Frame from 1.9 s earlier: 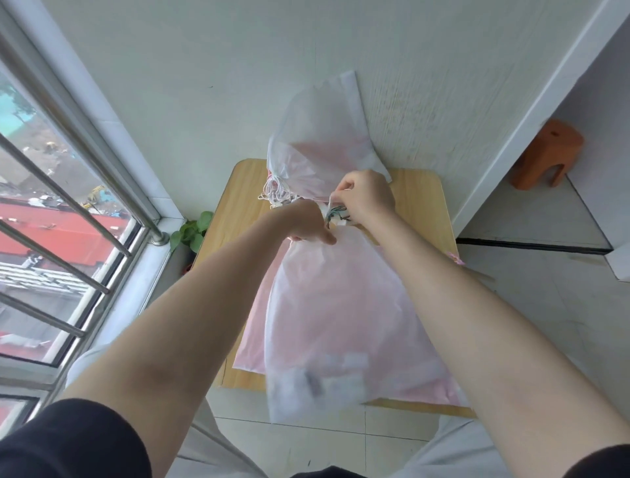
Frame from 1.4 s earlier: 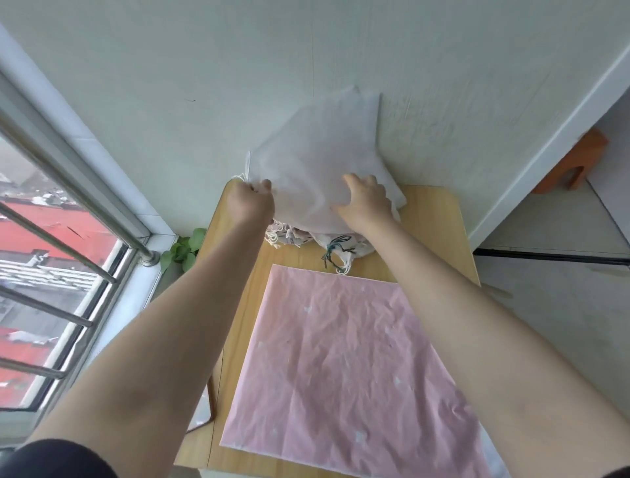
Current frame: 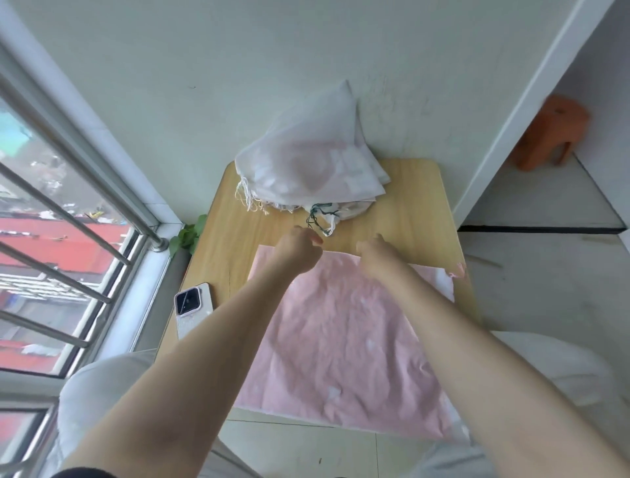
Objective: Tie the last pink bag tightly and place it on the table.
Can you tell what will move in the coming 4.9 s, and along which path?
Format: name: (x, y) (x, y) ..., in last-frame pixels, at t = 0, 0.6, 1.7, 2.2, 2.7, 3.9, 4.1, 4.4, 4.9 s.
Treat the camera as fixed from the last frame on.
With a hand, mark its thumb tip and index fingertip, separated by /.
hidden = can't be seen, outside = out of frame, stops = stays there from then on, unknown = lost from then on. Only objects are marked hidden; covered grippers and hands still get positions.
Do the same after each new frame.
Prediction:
pink drawstring bag: (346, 340) (333, 317) (310, 332) (307, 342) (312, 342) (312, 347) (314, 348) (322, 354) (330, 343)
left hand: (313, 247)/(320, 244) (290, 253)/(289, 254) (272, 216)/(266, 229) (279, 213)/(283, 223) (259, 254)/(263, 267) (256, 245)/(261, 248) (253, 262)/(260, 273) (261, 260)/(252, 285) (280, 261)/(273, 273)
right hand: (369, 258)/(363, 255) (377, 223)/(393, 209) (313, 228)/(298, 225) (313, 235)/(303, 229) (366, 265)/(366, 269) (375, 243)/(378, 250) (391, 234)/(391, 251) (365, 249)/(383, 260) (343, 254)/(366, 259)

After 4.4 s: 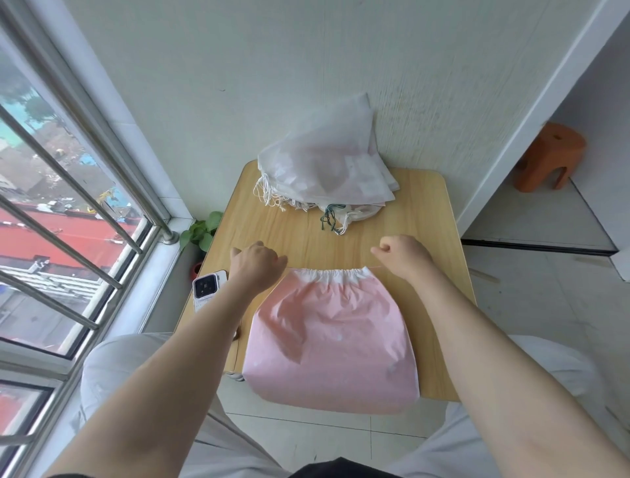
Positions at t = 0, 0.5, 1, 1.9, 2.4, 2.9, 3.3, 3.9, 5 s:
left hand: (278, 251)/(268, 274) (296, 254)/(288, 265) (270, 257)/(265, 270) (302, 216)/(306, 237) (287, 243)/(301, 227) (319, 253)/(318, 261) (330, 258)/(338, 268) (319, 253)/(325, 258) (315, 265)/(318, 257)
right hand: (376, 247)/(393, 257) (356, 251)/(377, 255) (382, 240)/(386, 249) (326, 264)/(329, 274) (326, 261)/(326, 270) (325, 255)/(324, 263) (326, 230)/(322, 235) (327, 279)/(331, 288) (320, 268)/(318, 269)

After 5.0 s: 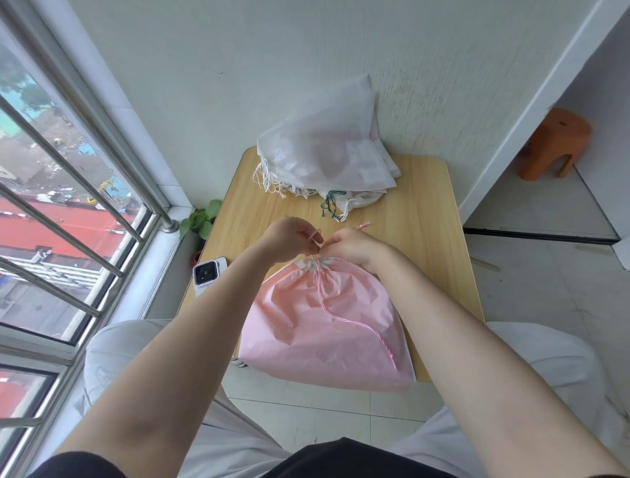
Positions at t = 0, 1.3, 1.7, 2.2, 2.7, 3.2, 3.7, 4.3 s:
left hand: (316, 251)/(319, 243) (298, 223)/(306, 231) (293, 227)/(300, 234) (277, 233)/(276, 210) (323, 246)/(291, 253) (331, 236)/(335, 243) (326, 246)/(321, 258) (313, 236)/(316, 245)
right hand: (320, 255)/(319, 256) (357, 202)/(354, 194) (336, 235)/(345, 244) (335, 244)/(342, 240) (337, 241)/(342, 238) (335, 239)/(338, 243) (318, 209)/(318, 208) (321, 240)/(321, 236)

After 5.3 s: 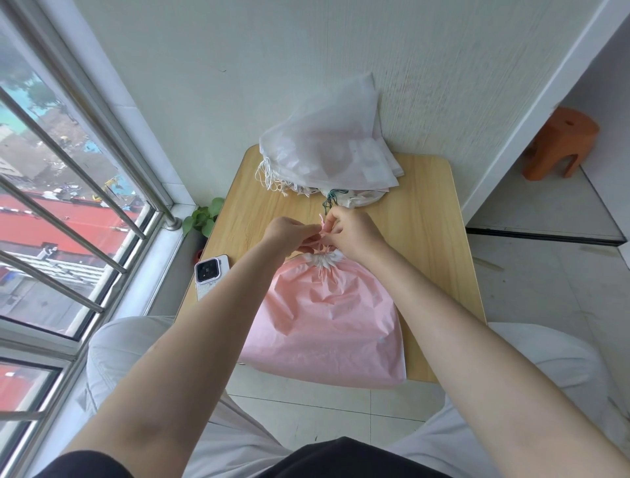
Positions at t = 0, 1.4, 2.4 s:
pink drawstring bag: (325, 321) (323, 318) (331, 307)
left hand: (321, 230)/(317, 240) (325, 232)/(325, 237) (343, 234)/(336, 212)
right hand: (323, 241)/(329, 233) (335, 235)/(337, 234) (354, 179)/(359, 199)

